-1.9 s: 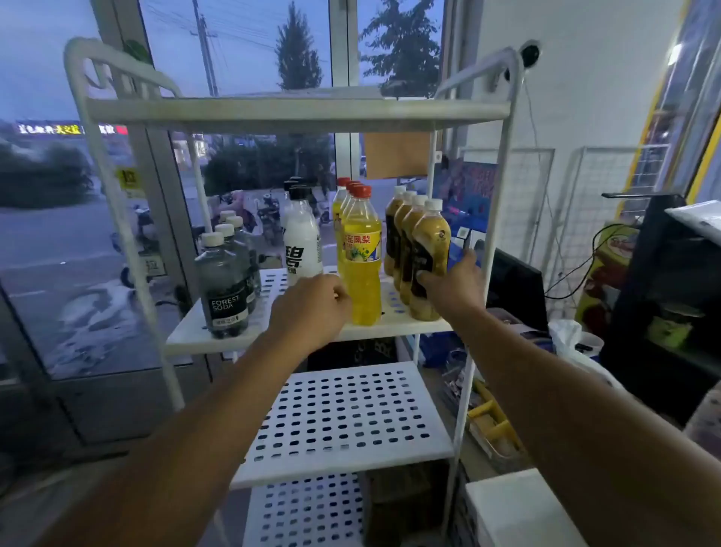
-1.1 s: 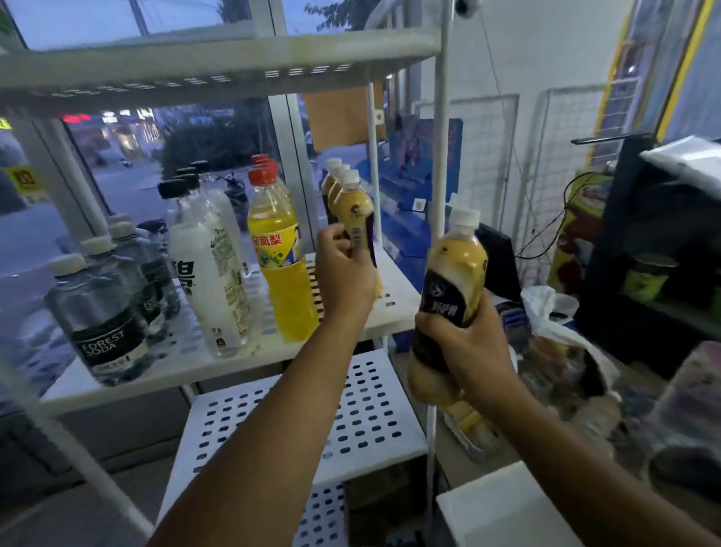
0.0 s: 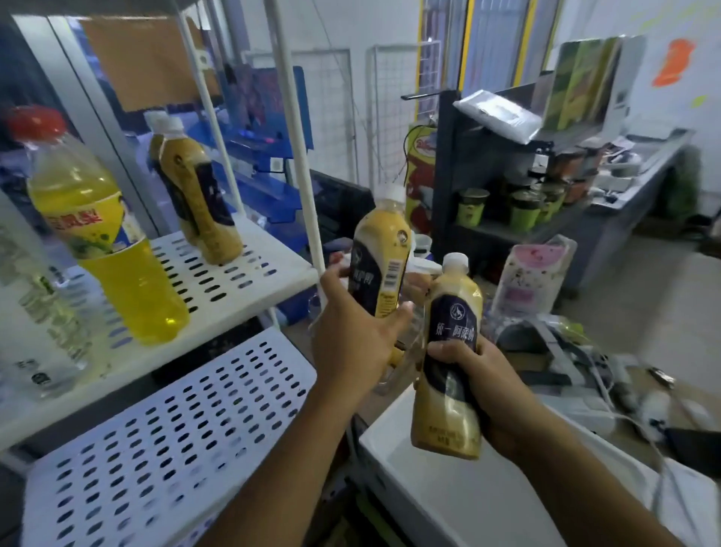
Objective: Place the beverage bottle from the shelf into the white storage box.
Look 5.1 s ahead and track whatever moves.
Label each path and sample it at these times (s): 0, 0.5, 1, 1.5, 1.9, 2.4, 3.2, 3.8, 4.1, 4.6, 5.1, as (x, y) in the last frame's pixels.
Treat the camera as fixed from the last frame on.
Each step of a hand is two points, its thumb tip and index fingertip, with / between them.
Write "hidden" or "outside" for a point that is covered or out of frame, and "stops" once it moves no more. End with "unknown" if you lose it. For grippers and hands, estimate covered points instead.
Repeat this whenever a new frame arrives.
milk tea bottle with navy label: (449, 359) (538, 427) (490, 452) (474, 435) (474, 441) (462, 438) (487, 450) stops
milk tea bottle with navy label: (379, 271) (462, 396) (444, 407) (452, 419) (454, 421) (439, 422) (439, 422) (439, 422) (439, 422) hidden hidden
milk tea bottle with navy label: (199, 192) (199, 192) (199, 192) (199, 192) (199, 192) (199, 192) (199, 192) (199, 192) (199, 192) (208, 188) (226, 212)
left hand: (411, 299)/(353, 266) (498, 416)/(466, 380) (458, 428)/(437, 398) (446, 418)/(446, 400) (454, 431)/(455, 402) (423, 411)/(409, 370) (394, 332)/(393, 331) (282, 230)/(267, 194) (251, 230)/(231, 173) (249, 205)/(179, 184) (256, 212)/(215, 212)
right hand: (424, 352)/(426, 334) (505, 418)/(524, 399) (473, 437)/(494, 441) (461, 432)/(466, 438) (463, 435)/(466, 446) (461, 445)/(471, 445) (446, 324)/(436, 313) (344, 284)/(328, 242) (308, 279)/(290, 243) (246, 210)/(250, 191) (254, 189)/(249, 177)

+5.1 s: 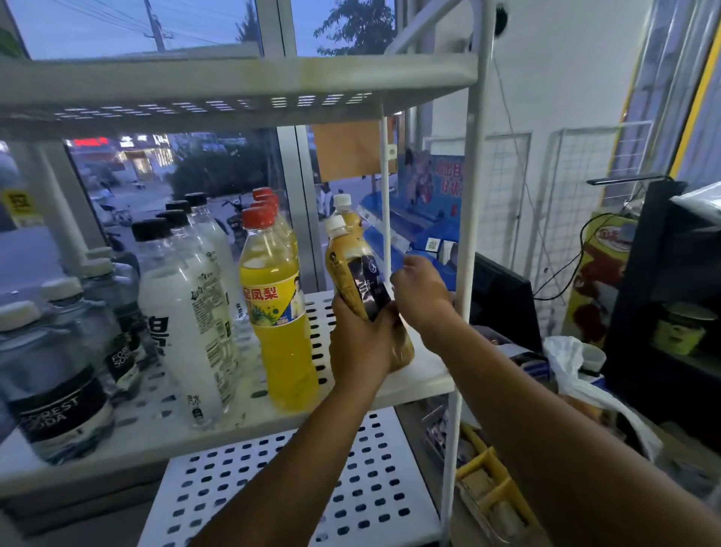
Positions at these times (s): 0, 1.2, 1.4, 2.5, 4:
milk tea bottle with navy label: (367, 293) (333, 332) (323, 343) outside outside
milk tea bottle with navy label: (346, 223) (349, 240) (350, 244) outside outside

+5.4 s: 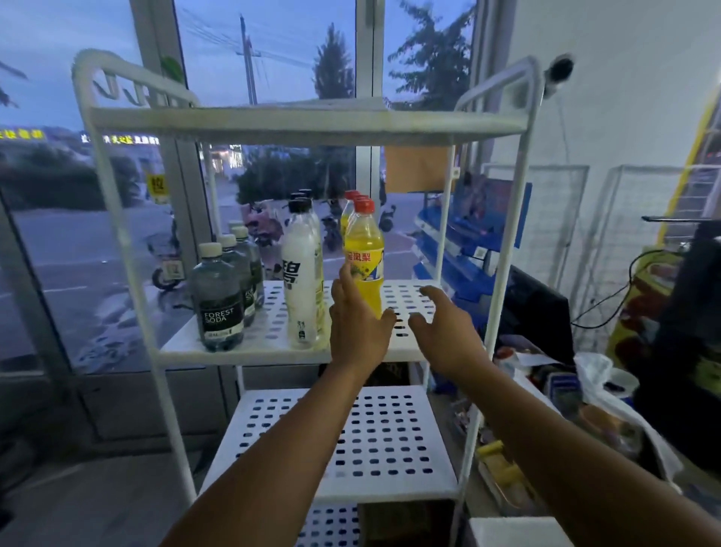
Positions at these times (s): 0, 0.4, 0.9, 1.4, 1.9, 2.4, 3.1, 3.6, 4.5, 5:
yellow soda bottle with red cap: (364, 262) (364, 267) (316, 282) (406, 311) (598, 456) outside outside outside outside outside
yellow soda bottle with red cap: hidden hidden (363, 260) (469, 302) (698, 516) outside outside hidden hidden hidden
left hand: (389, 308)/(349, 261) (385, 308)/(348, 273) (340, 316)/(313, 278) (427, 343)/(395, 299) (623, 520)/(586, 442) outside outside outside (634, 519)/(627, 506) (500, 350)/(490, 313)
right hand: (415, 312)/(420, 285) (392, 281)/(409, 255) (346, 274)/(369, 261) (448, 322)/(471, 298) (654, 519)/(701, 518) outside outside outside outside/(719, 542) (540, 374)/(541, 343)

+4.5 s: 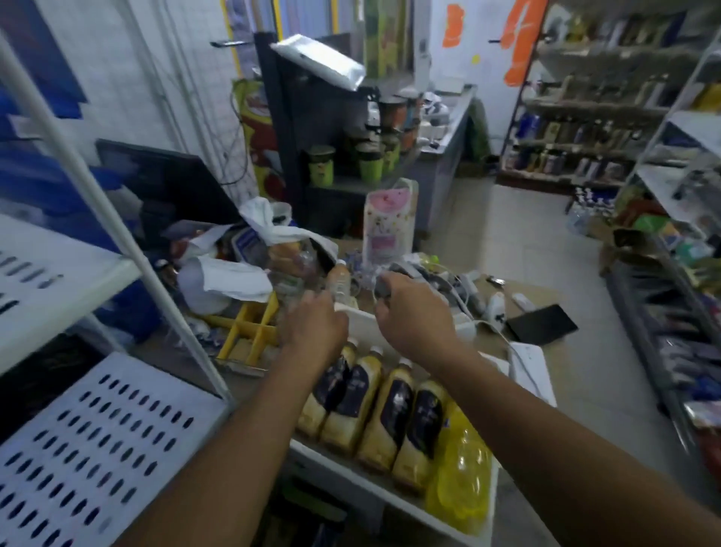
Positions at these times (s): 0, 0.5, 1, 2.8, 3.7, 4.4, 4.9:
yellow soda bottle with red cap: hidden hidden hidden hidden (310, 291) (358, 378) (381, 395)
yellow soda bottle with red cap: hidden hidden hidden outside (390, 263) (399, 405) (413, 410)
left hand: (338, 305)/(329, 299) (119, 258)/(49, 208) outside outside (345, 313)/(316, 286) (385, 391)/(370, 377) (398, 401)/(382, 386)
right hand: (379, 296)/(376, 275) (198, 250)/(171, 210) outside outside (364, 293)/(389, 248) (393, 392)/(435, 365) (406, 401)/(422, 367)

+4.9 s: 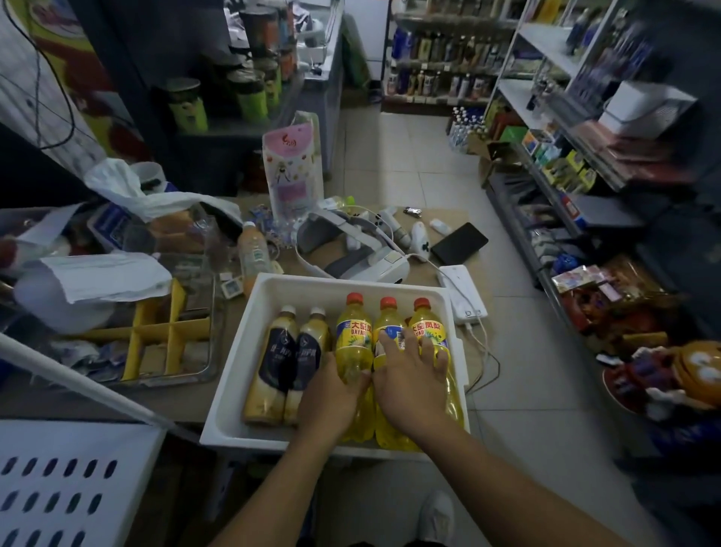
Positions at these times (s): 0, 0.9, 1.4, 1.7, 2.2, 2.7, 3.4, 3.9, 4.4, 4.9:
yellow soda bottle with red cap: (355, 367) (337, 384) stops
white soda bottle with black cap: hidden hidden hidden hidden hidden hidden hidden (262, 303) (265, 344) (261, 339)
white soda bottle with black cap: hidden hidden hidden hidden hidden hidden hidden (321, 224) (318, 307) (302, 336)
left hand: (369, 365)/(347, 354) (175, 297)/(121, 272) unknown
right hand: (376, 362)/(384, 323) (274, 274)/(244, 229) outside unknown

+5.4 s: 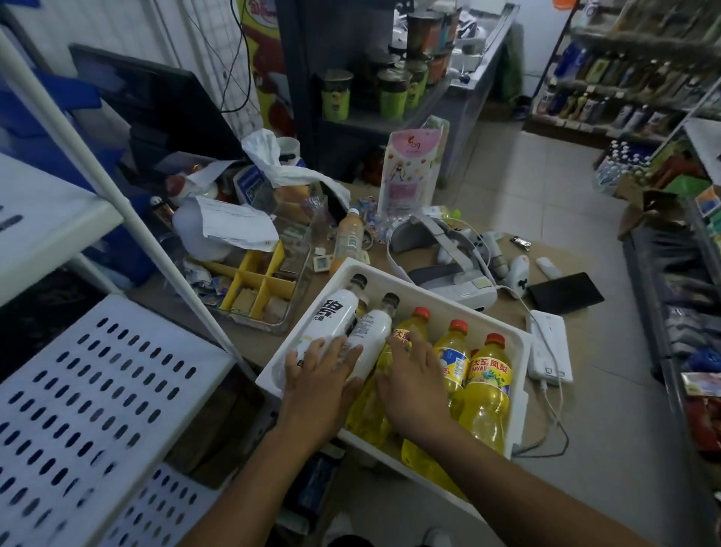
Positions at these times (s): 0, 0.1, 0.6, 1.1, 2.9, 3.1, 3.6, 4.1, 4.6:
white soda bottle with black cap: outside outside outside outside hidden hidden outside (339, 285) (337, 327)
white soda bottle with black cap: hidden hidden hidden hidden hidden hidden hidden (485, 348) (363, 367)
left hand: (356, 370)/(357, 343) (352, 361)/(351, 339) (195, 409)/(163, 374) unknown
right hand: (378, 371)/(389, 331) (380, 373)/(385, 334) (292, 400)/(268, 335) outside unknown

